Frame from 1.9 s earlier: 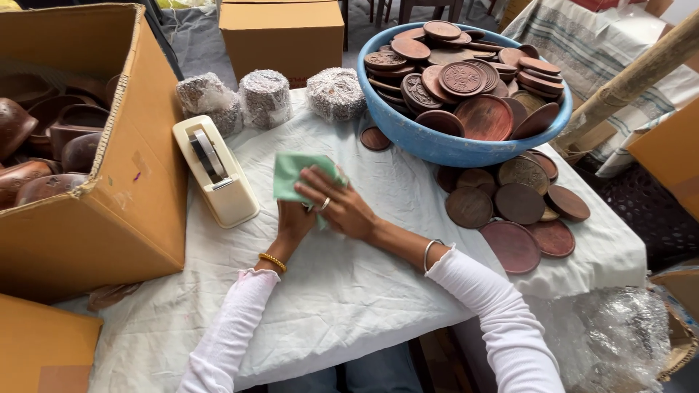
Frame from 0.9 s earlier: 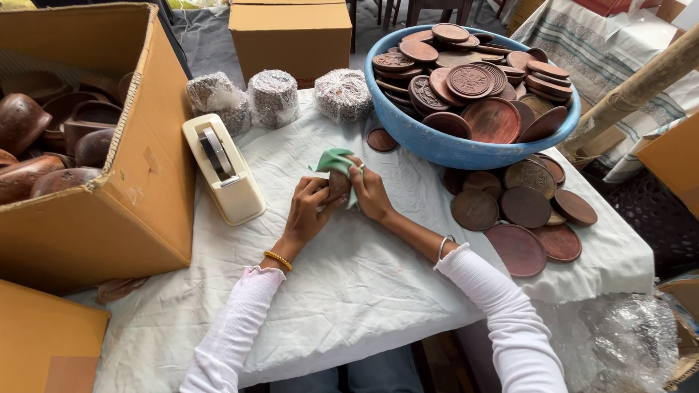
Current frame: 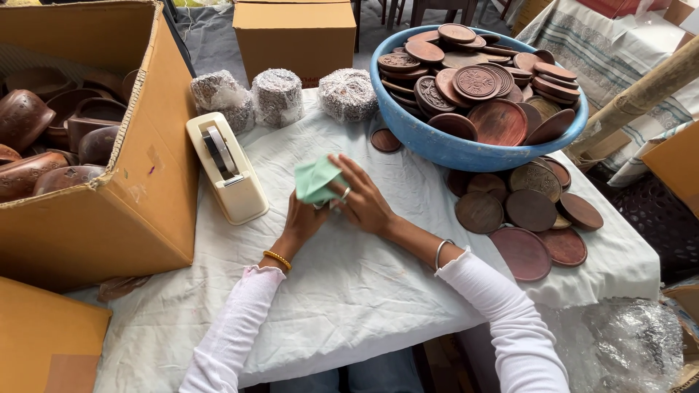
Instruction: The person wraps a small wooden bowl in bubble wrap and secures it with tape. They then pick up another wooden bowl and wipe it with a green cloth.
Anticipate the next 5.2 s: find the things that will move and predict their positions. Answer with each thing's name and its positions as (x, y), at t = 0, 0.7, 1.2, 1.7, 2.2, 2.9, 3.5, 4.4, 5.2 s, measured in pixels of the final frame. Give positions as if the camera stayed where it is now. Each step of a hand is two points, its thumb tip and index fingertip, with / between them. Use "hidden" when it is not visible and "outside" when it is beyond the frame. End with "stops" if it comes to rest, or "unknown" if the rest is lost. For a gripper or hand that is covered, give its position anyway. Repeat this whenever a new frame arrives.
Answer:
green cloth: (317, 181) (336, 170) (346, 184) (324, 183) (321, 184) (324, 190) (349, 179) (336, 181) (328, 181)
left hand: (332, 200)/(329, 189) (338, 196)/(332, 187) (345, 209)/(345, 202) (337, 208)/(333, 197) (335, 213)/(331, 199) (340, 212)/(335, 199) (348, 208)/(344, 202) (341, 212)/(335, 207) (336, 208)/(335, 201)
right hand: (331, 197)/(326, 170) (355, 179)/(345, 150) (352, 167)/(338, 164) (327, 199)/(315, 184) (337, 190)/(323, 170) (334, 193)/(325, 169) (362, 164)/(347, 166) (351, 177)/(339, 160) (346, 179)/(334, 160)

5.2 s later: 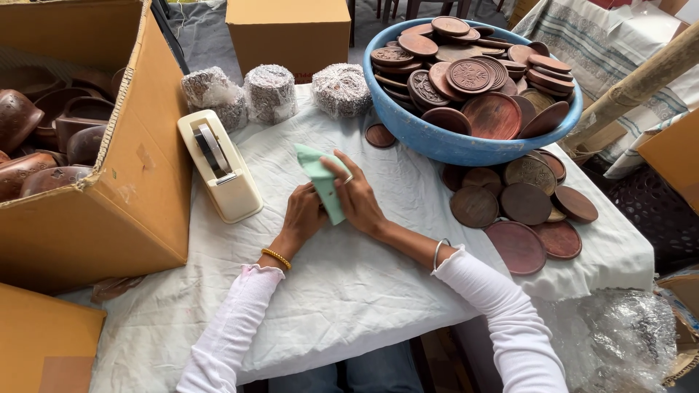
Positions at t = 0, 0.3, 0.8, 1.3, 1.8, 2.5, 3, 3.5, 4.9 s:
small wooden bowl: hidden hidden (326, 187) (314, 191) (313, 180) (313, 193) (314, 171) (308, 188) (315, 166)
green cloth: (321, 179) (314, 185) (334, 173) (311, 164) (321, 155) (306, 171) (344, 170) (312, 176) (344, 203)
left hand: (330, 205)/(330, 198) (339, 204)/(336, 184) (338, 198)/(333, 183) (332, 191)/(310, 163) (331, 189)/(306, 156) (326, 194)/(320, 178) (330, 192)/(316, 180) (326, 201)/(324, 187) (328, 199)/(318, 188)
right hand: (339, 177)/(327, 158) (314, 206)/(311, 185) (346, 165)/(332, 157) (342, 179)/(325, 164) (325, 192)/(326, 155) (314, 211)/(307, 179) (351, 163)/(346, 148) (323, 194)/(309, 169) (348, 180)/(357, 171)

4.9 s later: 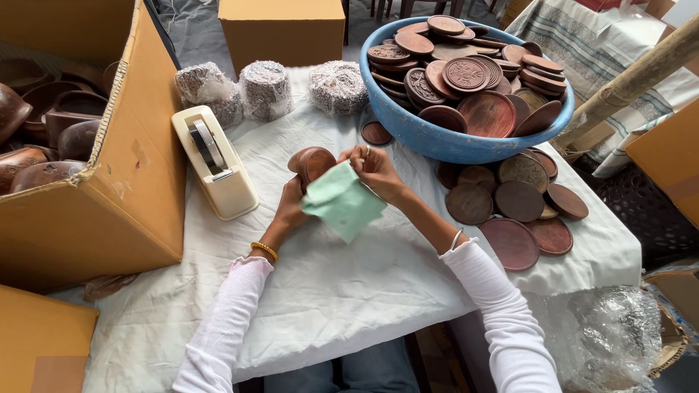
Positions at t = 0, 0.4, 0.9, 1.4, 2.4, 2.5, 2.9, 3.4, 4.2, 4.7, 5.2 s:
small wooden bowl: (312, 165) (299, 165) (308, 162) (308, 165) (294, 165) (295, 166) (294, 164) (301, 173) (308, 166) (305, 171) (313, 173)
green cloth: (342, 201) (327, 193) (323, 200) (329, 191) (320, 191) (321, 191) (324, 192) (319, 173) (313, 182) (328, 176) (338, 177)
left hand: (326, 198)/(315, 187) (327, 200)/(318, 184) (325, 199)/(321, 180) (323, 196)/(312, 185) (313, 183)/(301, 173) (313, 183)/(302, 171) (313, 185)/(307, 173) (327, 196)/(321, 174) (322, 199)/(318, 188) (329, 199)/(323, 196) (330, 204)/(319, 194)
right hand: (346, 179)/(355, 169) (334, 180)/(331, 152) (337, 190)/(327, 172) (336, 188)/(340, 180) (320, 193)/(345, 188) (319, 192)/(344, 181) (330, 181)/(334, 171) (328, 187)/(318, 163) (330, 192)/(312, 173) (337, 181)/(324, 159) (343, 175)/(334, 148)

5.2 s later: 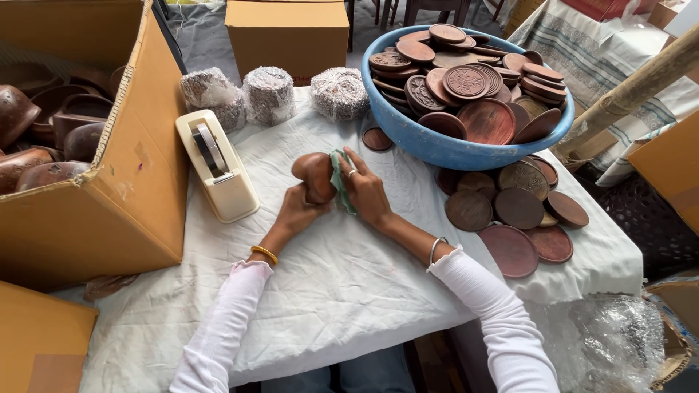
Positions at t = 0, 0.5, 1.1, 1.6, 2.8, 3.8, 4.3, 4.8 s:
small wooden bowl: (315, 175) (317, 177) (317, 181) (316, 180) (316, 176) (309, 167) (324, 176) (333, 184)
green cloth: (340, 179) (341, 189) (340, 180) (343, 177) (340, 179) (323, 200) (344, 182) (329, 178)
left hand: (331, 206)/(321, 196) (331, 209)/(318, 201) (333, 211)/(326, 194) (333, 211)/(317, 199) (328, 209)/(319, 202) (315, 206)/(314, 201) (318, 210)/(319, 206) (325, 211)/(324, 211)
right hand: (345, 177)/(336, 151) (342, 178)/(328, 149) (340, 182)/(328, 157) (341, 176)/(330, 152) (336, 174)/(332, 145) (330, 200)/(310, 171) (347, 165)/(339, 148) (324, 199)/(308, 182)

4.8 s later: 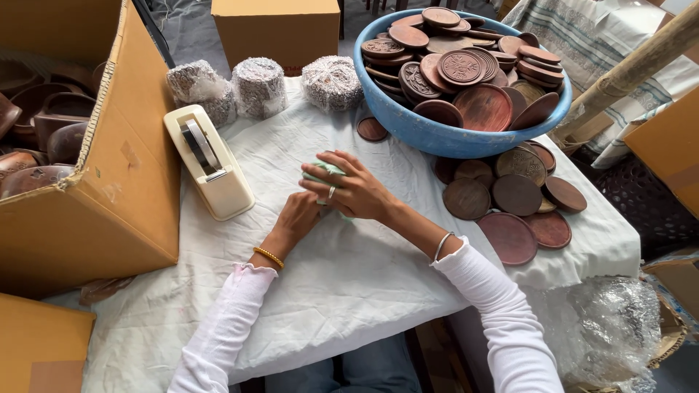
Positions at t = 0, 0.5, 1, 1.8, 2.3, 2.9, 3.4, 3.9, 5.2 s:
small wooden bowl: (329, 178) (338, 186) (333, 192) (323, 177) (326, 179) (330, 179) (330, 183) (319, 192) (319, 185)
green cloth: (324, 174) (351, 181) (343, 162) (350, 178) (344, 185) (346, 182) (346, 172) (332, 173) (345, 193)
left hand: (322, 206)/(321, 206) (327, 204)/(329, 205) (330, 205)/(331, 199) (326, 193)/(328, 175) (324, 194)/(331, 175) (323, 192)/(331, 172) (343, 218)/(346, 181) (339, 203)/(333, 182) (339, 196)/(314, 168)
right hand: (319, 194)/(303, 178) (348, 151)/(334, 160) (323, 192)/(316, 181) (333, 180)/(326, 176) (341, 162)/(329, 160) (345, 156)/(332, 153) (355, 151)/(336, 154) (321, 182)/(314, 169) (330, 162)/(349, 155)

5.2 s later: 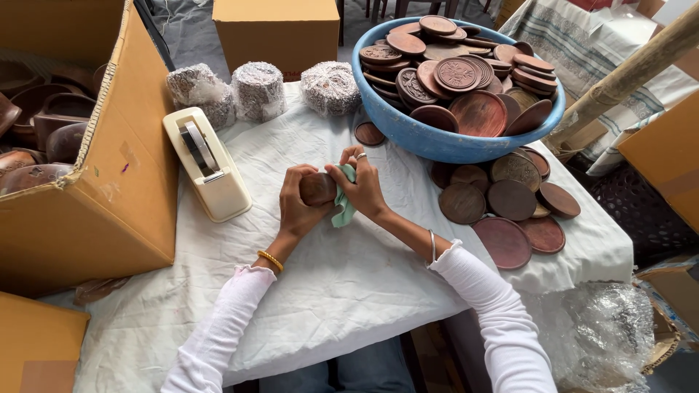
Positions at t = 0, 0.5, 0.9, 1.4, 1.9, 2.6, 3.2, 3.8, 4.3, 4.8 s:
small wooden bowl: (318, 189) (311, 185) (314, 182) (324, 188) (315, 182) (316, 180) (312, 180) (314, 180) (307, 177) (306, 165)
green cloth: (344, 196) (337, 190) (349, 181) (357, 168) (356, 172) (349, 147) (354, 185) (336, 165) (357, 188) (324, 174)
left hand: (338, 200)/(314, 171) (331, 191)/(311, 186) (330, 193)/(314, 180) (332, 201)/(310, 195) (328, 194)/(311, 182) (328, 193)/(310, 182) (326, 190)/(306, 183) (323, 192)/(303, 186) (320, 190)/(301, 179) (278, 171)/(303, 167)
right hand: (329, 165)/(348, 159) (331, 175)/(319, 163) (348, 175)/(328, 160) (348, 174)/(331, 160) (353, 169)/(337, 154) (361, 164)/(341, 149) (348, 170)/(338, 155) (353, 170)/(335, 157) (351, 173)/(337, 157) (319, 209)/(299, 205)

